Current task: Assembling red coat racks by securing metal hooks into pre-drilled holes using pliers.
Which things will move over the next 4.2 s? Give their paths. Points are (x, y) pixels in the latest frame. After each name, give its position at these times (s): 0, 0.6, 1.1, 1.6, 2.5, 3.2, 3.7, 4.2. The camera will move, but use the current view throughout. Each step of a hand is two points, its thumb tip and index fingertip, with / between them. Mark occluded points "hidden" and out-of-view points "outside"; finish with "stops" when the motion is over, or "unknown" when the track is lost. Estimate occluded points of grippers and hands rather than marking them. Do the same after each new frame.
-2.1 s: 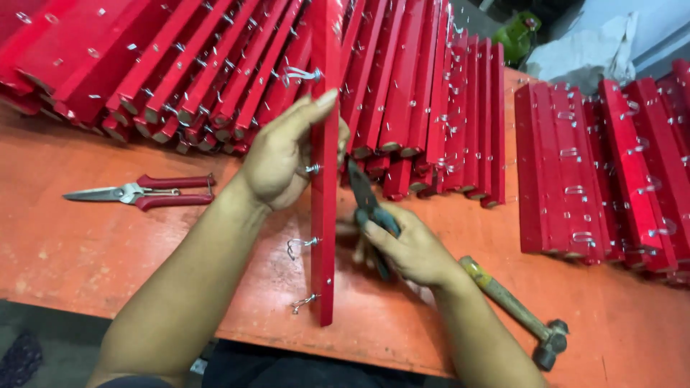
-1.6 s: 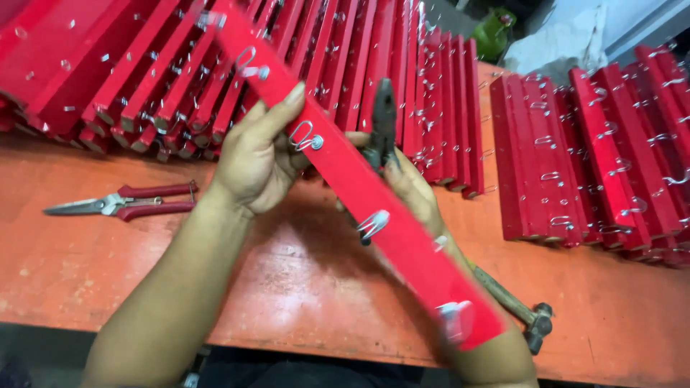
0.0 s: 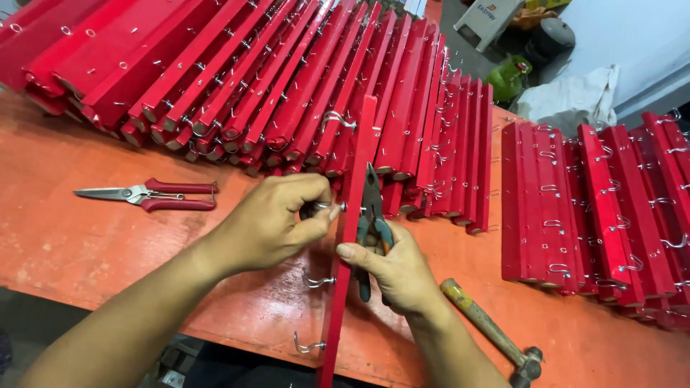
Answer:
pliers with teal handles: (372, 221) (392, 230) (402, 237) (416, 251) (358, 279) (388, 235) (384, 242) (385, 250)
red coat rack with metal hooks: (347, 246) (365, 256) (343, 255) (344, 258) (331, 258) (358, 255) (363, 251) (371, 251)
left hand: (334, 213)/(323, 218) (362, 211)/(363, 185) (364, 221)/(363, 194) (369, 243)/(370, 202) (352, 237)/(350, 201) (384, 224)/(383, 193) (374, 130)/(363, 140) (384, 145)/(368, 148)
right hand: (340, 241)/(351, 239) (357, 246)/(368, 248) (391, 261)/(391, 248) (429, 265)/(409, 270) (373, 260)/(353, 303) (362, 268)/(363, 237) (359, 275)/(357, 244) (363, 277)/(353, 257)

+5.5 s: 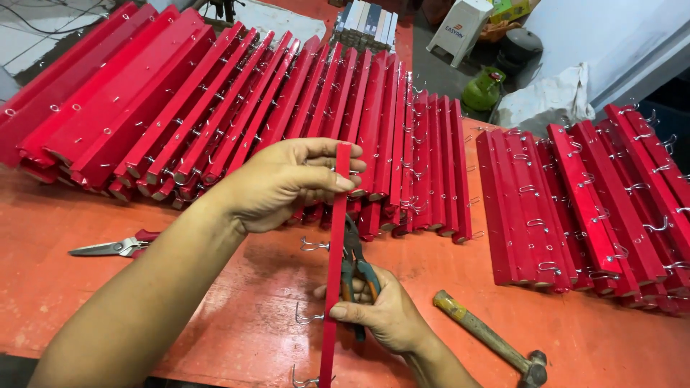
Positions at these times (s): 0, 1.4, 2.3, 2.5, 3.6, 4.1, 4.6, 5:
pliers with teal handles: (355, 267) (401, 217) (335, 244) (347, 253) (491, 200) (462, 125) (437, 122) (438, 132)
red coat rack with metal hooks: (334, 275) (310, 290) (302, 281) (302, 277) (462, 203) (445, 149) (426, 152) (431, 150)
left hand: (347, 187)/(361, 155) (340, 212)/(344, 172) (324, 202)/(325, 171) (325, 183)/(326, 156) (401, 197)/(402, 159) (410, 198)/(402, 179) (407, 189)/(409, 163) (408, 174)/(411, 150)
right hand: (330, 311)/(328, 278) (407, 229)/(401, 242) (344, 231)/(318, 260) (344, 254)/(332, 270) (452, 218)/(462, 220) (439, 146)/(451, 151) (420, 142)/(434, 142) (422, 144)/(433, 150)

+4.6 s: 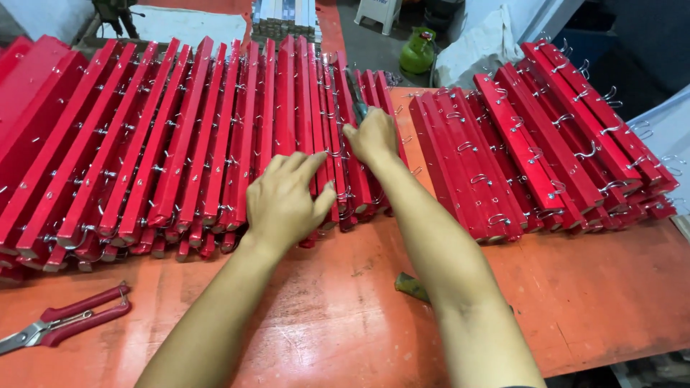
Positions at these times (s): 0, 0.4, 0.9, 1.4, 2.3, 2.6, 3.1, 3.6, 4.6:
pliers with teal handles: (357, 102) (361, 113) (359, 117) (426, 119) (510, 134) (494, 130) (465, 172) (422, 229) (396, 172)
red coat rack with metal hooks: (517, 140) (517, 140) (517, 140) (517, 140) (534, 132) (509, 120) (411, 134) (368, 200) (331, 241)
left hand: (331, 186)/(328, 158) (334, 168)/(332, 141) (337, 167)/(332, 140) (339, 168)/(332, 143) (343, 167)/(335, 141) (339, 167)/(332, 137) (364, 171)/(354, 100) (340, 229)/(343, 196) (324, 287)/(300, 263)
right hand: (345, 128)/(360, 124) (347, 130)/(362, 133) (353, 129)/(360, 136) (427, 141)/(441, 128) (534, 140)/(534, 141) (522, 136)/(522, 131) (494, 156)/(486, 149) (429, 208)/(436, 193) (351, 184)/(365, 178)

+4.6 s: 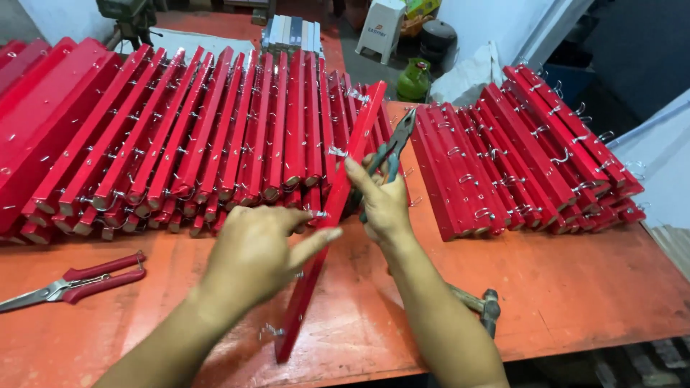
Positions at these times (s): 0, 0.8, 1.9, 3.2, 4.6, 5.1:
pliers with teal handles: (392, 153) (312, 213) (335, 204) (320, 227) (307, 251) (325, 266)
red coat rack with metal hooks: (334, 210) (277, 269) (274, 275) (267, 275) (270, 284) (267, 290)
left hand: (330, 233)/(308, 219) (239, 105)/(280, 149) (274, 124)/(288, 167) (271, 130)/(279, 167) (253, 184)/(281, 190) (273, 201)/(287, 202)
right hand: (353, 161)/(365, 160) (274, 248)/(289, 230) (342, 204)/(327, 211) (323, 209)/(317, 249) (289, 278)/(292, 267) (331, 269)/(317, 283)

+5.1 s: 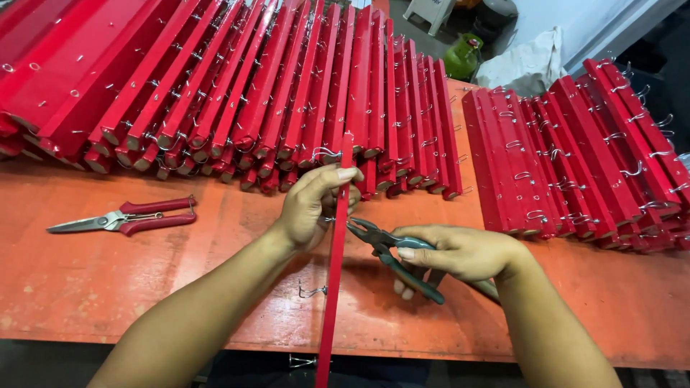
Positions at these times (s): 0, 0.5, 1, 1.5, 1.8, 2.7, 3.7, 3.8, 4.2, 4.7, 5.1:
pliers with teal handles: (392, 249) (391, 248) (347, 273) (345, 288) (393, 225) (363, 205) (400, 226) (397, 224) (389, 215) (361, 242) (361, 243)
red coat rack with metal hooks: (335, 264) (331, 265) (322, 257) (326, 253) (376, 206) (340, 177) (335, 171) (334, 171) (330, 167) (324, 168) (328, 164)
left hand: (350, 173)/(360, 176) (345, 173)/(358, 176) (328, 161)/(343, 176) (300, 136)/(346, 161) (340, 183)/(343, 144) (282, 128)/(361, 130) (343, 152)/(354, 150) (345, 153)/(355, 150) (347, 149)/(352, 157) (335, 144)/(339, 153) (326, 125)/(337, 155)
right hand: (400, 254)/(378, 264) (395, 249)/(378, 264) (357, 253)/(349, 309) (320, 320)/(322, 297) (366, 251)/(372, 241) (331, 234)/(343, 222) (408, 231)/(396, 238) (404, 226)/(392, 234) (399, 225)/(398, 240) (370, 223)/(371, 274) (364, 242)/(342, 252)

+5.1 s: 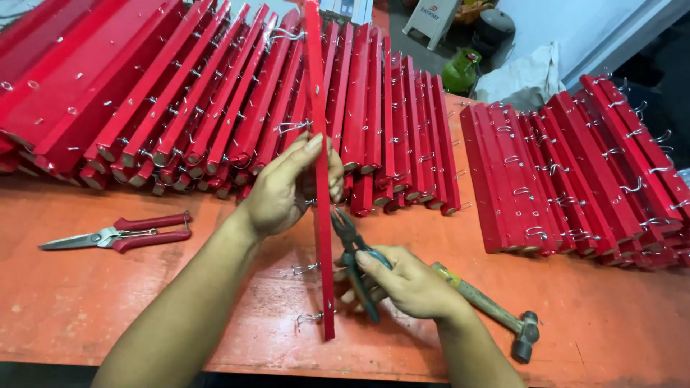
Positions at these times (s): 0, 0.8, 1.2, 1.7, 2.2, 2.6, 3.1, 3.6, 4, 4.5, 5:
pliers with teal handles: (356, 257) (432, 213) (471, 189) (453, 204) (437, 184) (404, 158) (406, 179) (410, 202) (402, 201) (420, 200) (426, 201)
red coat rack with metal hooks: (321, 178) (386, 205) (433, 190) (448, 177) (409, 173) (369, 170) (329, 170) (370, 171) (365, 172) (343, 174) (349, 172)
left hand: (319, 139)/(330, 169) (342, 164)/(332, 150) (366, 191)/(360, 197) (353, 163)/(373, 188) (380, 138)/(379, 149) (384, 198)/(391, 135) (347, 189)/(347, 141) (388, 193)/(398, 138) (384, 209)/(394, 141) (375, 205)/(362, 161) (377, 205)/(367, 159)
right hand: (358, 256)/(337, 266) (386, 232)/(389, 214) (454, 202)/(453, 178) (442, 193)/(434, 169) (387, 199)/(401, 186) (344, 211)/(360, 178) (384, 216)/(388, 211) (372, 261)/(388, 211) (355, 254)/(378, 216) (422, 226)/(415, 225) (444, 231)/(426, 210)

